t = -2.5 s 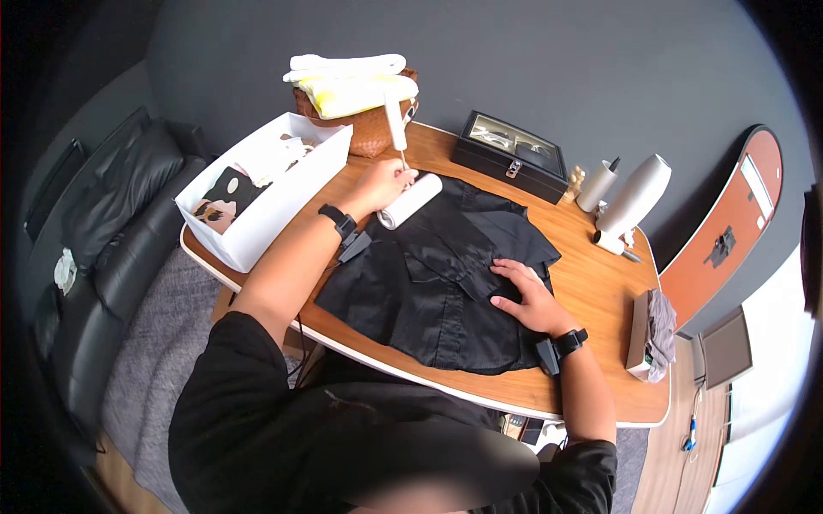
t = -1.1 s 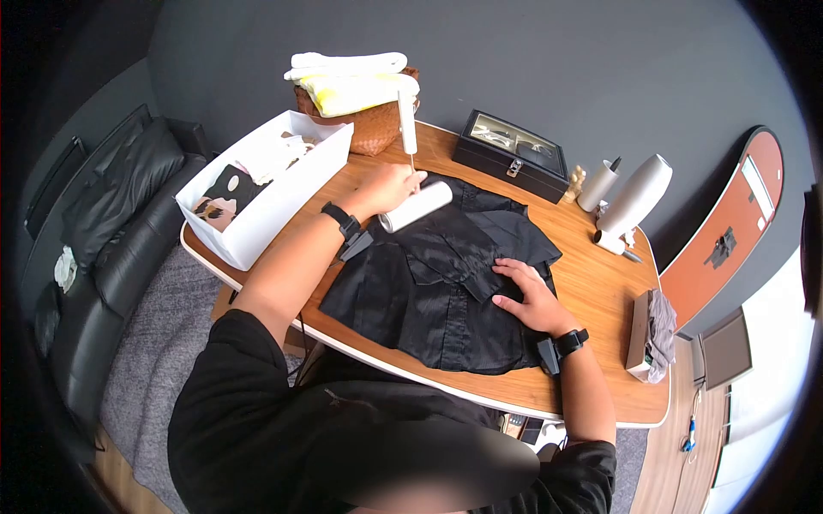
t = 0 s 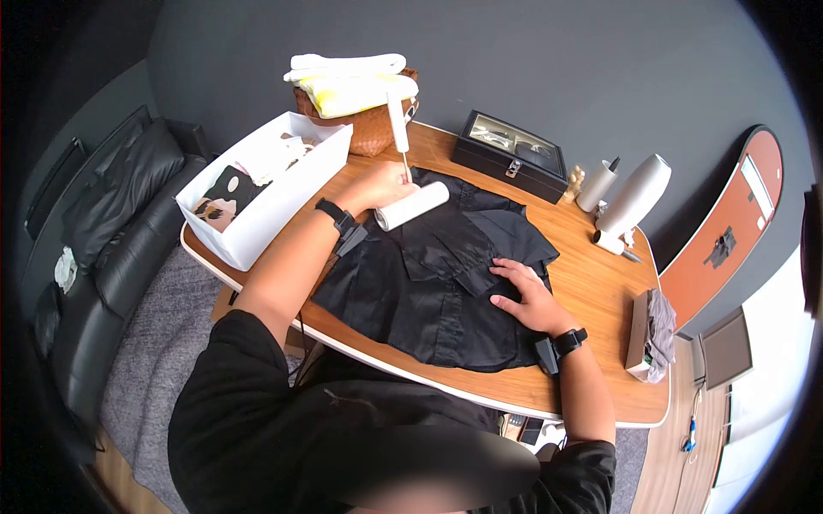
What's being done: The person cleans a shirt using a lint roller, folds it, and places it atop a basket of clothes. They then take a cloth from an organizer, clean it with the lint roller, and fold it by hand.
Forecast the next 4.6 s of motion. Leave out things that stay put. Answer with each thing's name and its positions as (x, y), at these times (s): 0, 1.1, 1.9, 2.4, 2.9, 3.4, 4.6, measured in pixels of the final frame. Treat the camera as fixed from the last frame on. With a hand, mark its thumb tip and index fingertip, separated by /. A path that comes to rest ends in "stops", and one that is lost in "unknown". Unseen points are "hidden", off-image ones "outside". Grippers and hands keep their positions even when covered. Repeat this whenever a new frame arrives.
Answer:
white lint roller: (411, 204) (453, 247) (427, 214) (454, 246) (469, 255) (467, 262) (497, 266)
left hand: (417, 192)/(408, 191) (458, 231)/(444, 229) (428, 196)/(415, 201) (461, 228)/(448, 229) (469, 249)/(464, 242) (469, 253)/(464, 246) (414, 218)/(419, 193)
right hand: (496, 301)/(494, 272) (499, 300)/(499, 272) (499, 299)/(498, 271) (499, 299)/(499, 271) (499, 299)/(501, 269) (494, 314)/(494, 273) (569, 252)/(568, 262)

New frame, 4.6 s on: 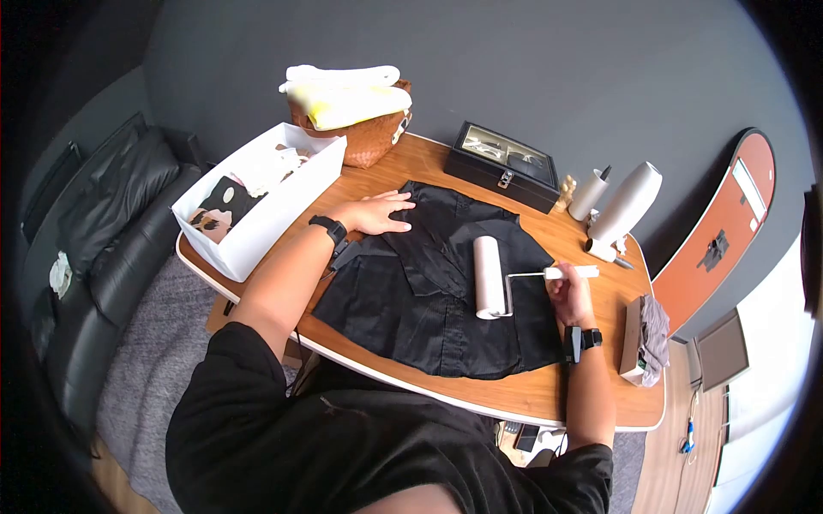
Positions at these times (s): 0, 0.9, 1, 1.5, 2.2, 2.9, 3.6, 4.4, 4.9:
white lint roller: (490, 276) (476, 275) (481, 275) (477, 275) (478, 274) (505, 279) (530, 284) (505, 277) (446, 263)
right hand: (561, 261)/(560, 270) (552, 261)/(542, 269) (556, 261)/(548, 270) (554, 263)/(544, 268) (556, 262)/(544, 266) (584, 258)/(571, 268) (597, 265)/(588, 270) (582, 260)/(570, 269) (538, 261)/(518, 266)

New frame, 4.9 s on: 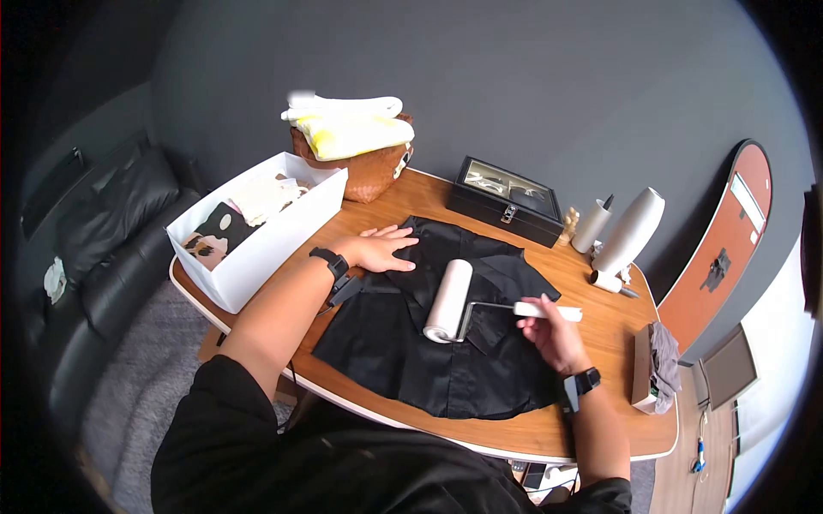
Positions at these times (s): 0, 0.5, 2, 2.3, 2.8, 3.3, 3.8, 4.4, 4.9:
white lint roller: (450, 301) (499, 311) (530, 316) (455, 298) (548, 318) (444, 292) (515, 311) (415, 363) (498, 344)
right hand: (546, 295)/(526, 301) (576, 293)/(567, 301) (610, 291)/(604, 299) (555, 292)/(534, 298) (617, 298)/(612, 303) (544, 296)/(520, 298) (599, 288)/(585, 297) (526, 308)/(497, 324) (573, 295)/(568, 304)

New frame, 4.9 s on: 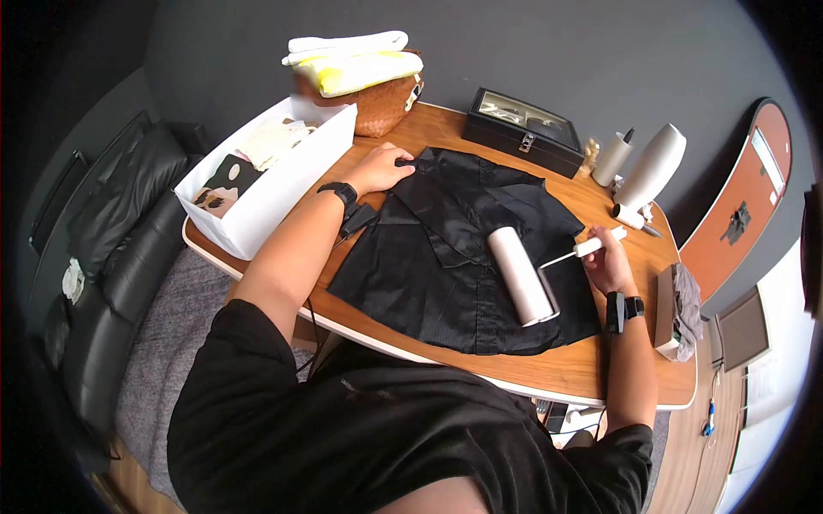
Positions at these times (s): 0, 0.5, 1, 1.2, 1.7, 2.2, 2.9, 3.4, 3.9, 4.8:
white lint roller: (521, 275) (463, 291) (537, 269) (560, 264) (446, 287) (540, 264) (484, 278) (554, 261) (530, 262) (552, 258)
right hand: (597, 225)/(592, 235) (566, 239)/(545, 249) (606, 226)/(603, 232) (622, 228)/(620, 234) (552, 238)/(542, 246) (613, 224)/(610, 232) (577, 226)/(567, 240) (621, 227)/(613, 234) (612, 222)/(602, 234) (630, 227)/(623, 236)

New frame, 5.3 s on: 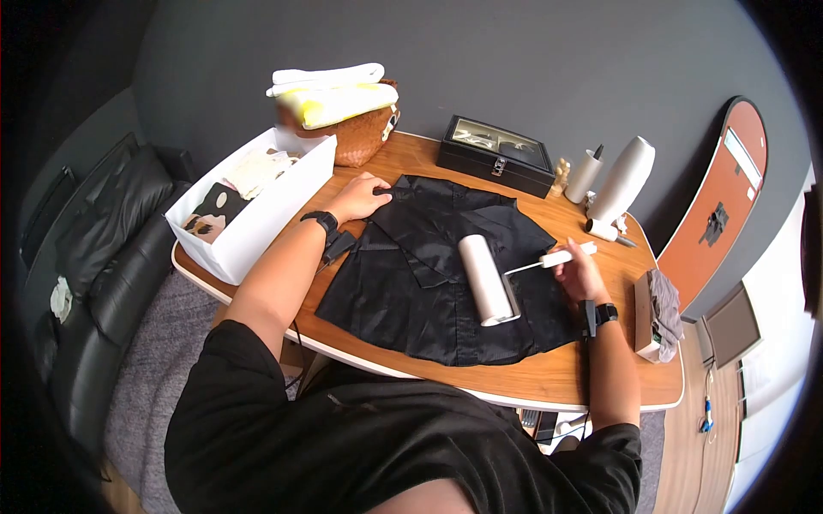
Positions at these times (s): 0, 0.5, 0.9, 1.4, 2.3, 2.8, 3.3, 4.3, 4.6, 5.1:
white lint roller: (486, 279) (492, 279) (538, 275) (437, 274) (422, 262) (505, 299) (475, 299) (538, 280) (515, 286) (510, 231)
right hand: (571, 239)/(557, 250) (574, 242)/(565, 251) (607, 241)/(599, 249) (524, 337)/(510, 314) (499, 312)/(495, 306) (581, 261)/(564, 272) (546, 263)/(527, 278) (563, 244)/(565, 250) (535, 249)/(538, 262) (556, 235)/(544, 246)

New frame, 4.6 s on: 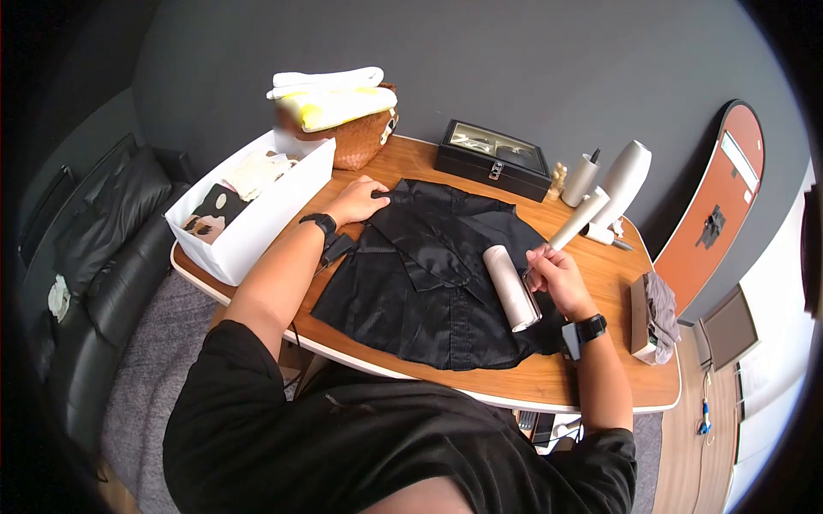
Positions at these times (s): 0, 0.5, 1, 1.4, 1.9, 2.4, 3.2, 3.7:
white lint roller: (512, 288) (507, 234) (538, 252) (511, 256) (492, 267) (490, 253) (499, 279) (490, 254)
right hand: (532, 252)/(534, 264) (552, 238)/(540, 248) (520, 285)/(519, 282) (534, 293)/(522, 294) (541, 320)/(523, 301) (517, 323)/(511, 302) (554, 333)/(544, 316) (517, 327)/(510, 310)

